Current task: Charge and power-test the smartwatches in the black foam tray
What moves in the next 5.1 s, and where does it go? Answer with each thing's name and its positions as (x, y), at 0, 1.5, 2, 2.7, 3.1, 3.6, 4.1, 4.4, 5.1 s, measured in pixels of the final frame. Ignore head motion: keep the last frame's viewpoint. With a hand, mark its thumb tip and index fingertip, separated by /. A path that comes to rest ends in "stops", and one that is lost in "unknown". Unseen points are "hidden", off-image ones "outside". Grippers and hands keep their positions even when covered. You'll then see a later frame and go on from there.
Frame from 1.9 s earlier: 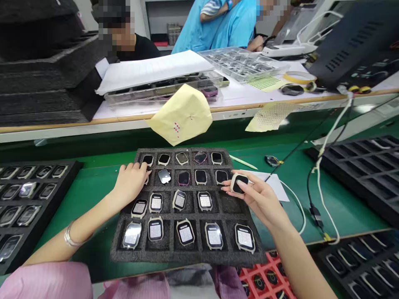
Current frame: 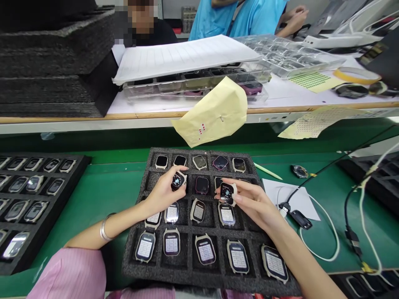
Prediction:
silver smartwatch: (228, 194) (236, 191) (238, 195) (224, 191) (215, 190) (226, 205) (254, 220) stops
silver smartwatch: (178, 180) (175, 179) (174, 179) (188, 187) (189, 188) (187, 188) (184, 189) (170, 184) (154, 182)
silver smartwatch: (245, 187) (245, 187) (245, 187) (245, 187) (245, 187) (245, 187) (245, 187) (245, 188) (243, 173)
left hand: (183, 184)/(188, 169) (181, 182)/(185, 167) (183, 183)/(183, 164) (188, 192)/(194, 176) (191, 193)/(196, 178) (193, 191)/(195, 178) (187, 186)/(191, 180) (176, 195)/(178, 174) (185, 180)/(179, 178)
right hand: (232, 194)/(222, 178) (242, 190)/(232, 175) (245, 194)/(234, 176) (225, 193)/(215, 172) (214, 193)/(207, 171) (223, 220)/(211, 183) (255, 233)/(245, 204) (250, 193)/(245, 188) (241, 166)/(236, 165)

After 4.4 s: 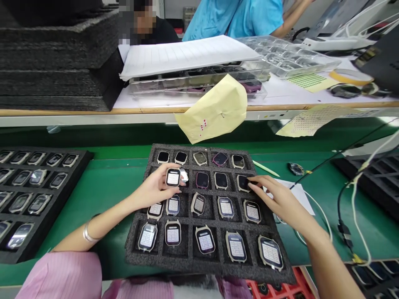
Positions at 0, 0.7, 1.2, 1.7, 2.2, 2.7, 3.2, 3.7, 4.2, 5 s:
silver smartwatch: (173, 177) (157, 175) stops
silver smartwatch: (244, 183) (247, 168) (224, 164) (223, 171) (221, 171) (222, 173) (222, 174) (222, 174) stops
black smartwatch: (184, 176) (185, 179) (191, 171) (188, 166) (190, 172) (191, 173) (190, 175) (189, 175) (189, 174) (192, 172)
left hand: (179, 187)/(181, 168) (186, 174)/(181, 173) (195, 172)/(191, 168) (197, 172)/(197, 160) (195, 178)/(198, 164) (194, 180)/(199, 166) (194, 180)/(198, 167) (193, 180)/(199, 166) (192, 179)/(198, 166) (195, 175)/(197, 164)
right hand: (249, 186)/(244, 183) (241, 160)/(236, 159) (226, 163)/(215, 149) (222, 175)/(213, 161) (224, 174)/(211, 161) (222, 176)/(213, 162) (222, 178)/(213, 163) (221, 178)/(213, 165) (222, 177)/(213, 164) (223, 171)/(211, 162)

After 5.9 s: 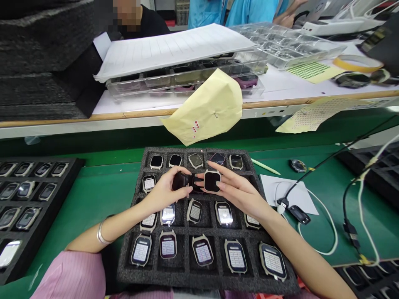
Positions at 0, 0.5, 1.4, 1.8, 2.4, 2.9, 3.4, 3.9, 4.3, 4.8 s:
silver smartwatch: (212, 181) (216, 185) (213, 189) (213, 190) (214, 189) (218, 189) (216, 183) (216, 184) (216, 185) (229, 189)
right hand: (218, 182)/(208, 162) (218, 191)/(212, 173) (215, 191)/(207, 175) (214, 192)/(206, 177) (215, 191)/(207, 176) (220, 189)/(210, 174) (219, 181)/(207, 166) (215, 185)/(207, 165) (214, 183)/(207, 167) (226, 199)/(219, 175)

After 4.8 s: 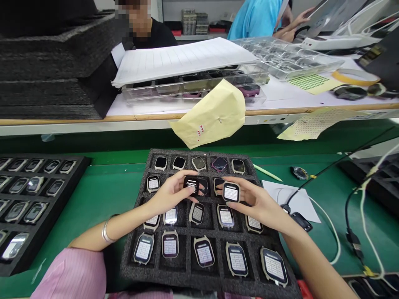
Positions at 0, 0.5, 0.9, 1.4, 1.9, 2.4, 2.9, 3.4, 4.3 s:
silver smartwatch: (231, 192) (249, 192) (250, 192) (252, 192) stops
black smartwatch: (191, 185) (190, 187) (183, 181) (184, 178) (184, 182) (184, 187) stops
silver smartwatch: (218, 185) (218, 185) (220, 185) (218, 180) (212, 186) (212, 186) (211, 191) (212, 190) (215, 191)
left hand: (196, 187)/(199, 174) (193, 190)/(197, 174) (188, 184)/(189, 174) (194, 184)/(194, 169) (193, 188)/(193, 174) (191, 192)/(195, 184) stops
right hand: (229, 202)/(222, 178) (246, 195)/(240, 181) (215, 185)/(217, 183) (218, 173)/(209, 164) (216, 185)/(205, 167) (218, 186)/(208, 170) (213, 189)/(204, 176) (214, 189)/(205, 176) (218, 192)/(208, 176)

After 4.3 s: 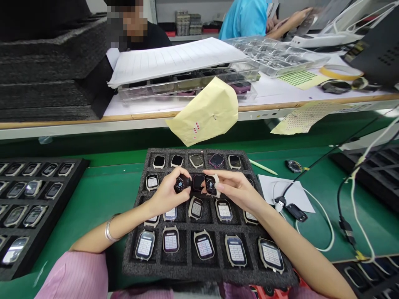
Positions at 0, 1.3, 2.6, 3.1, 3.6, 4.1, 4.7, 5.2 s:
black smartwatch: (181, 184) (184, 178) (185, 188) (186, 190) (186, 192) (183, 184) (186, 179) (189, 177)
silver smartwatch: (212, 185) (210, 179) (216, 185) (225, 197) (227, 192) (216, 182) (212, 177) (213, 175)
left hand: (187, 187)/(190, 180) (192, 187)/(192, 171) (192, 191)/(190, 184) unknown
right hand: (215, 185)/(205, 171) (214, 180)/(205, 161) (218, 195)/(207, 180) (225, 206)/(209, 186) (226, 201)/(212, 182) (216, 186)/(208, 173) (215, 176)/(206, 166) (216, 174)/(207, 161)

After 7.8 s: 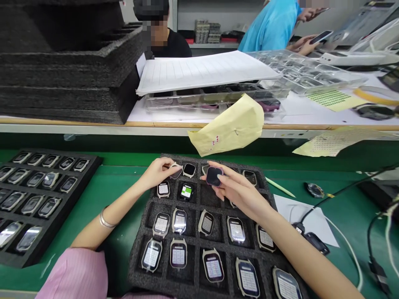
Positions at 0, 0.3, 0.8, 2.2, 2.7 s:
purple smartwatch: (214, 176) (215, 180) (218, 189) (223, 191) (222, 192)
left hand: (181, 163)/(175, 168) (178, 156)/(180, 159) (182, 173)/(182, 161) (183, 178)/(185, 164) (180, 176)/(183, 163)
right hand: (218, 174)/(209, 162) (219, 182)/(210, 167) (223, 189)/(209, 173) (225, 193)/(213, 176) (224, 195)/(212, 177)

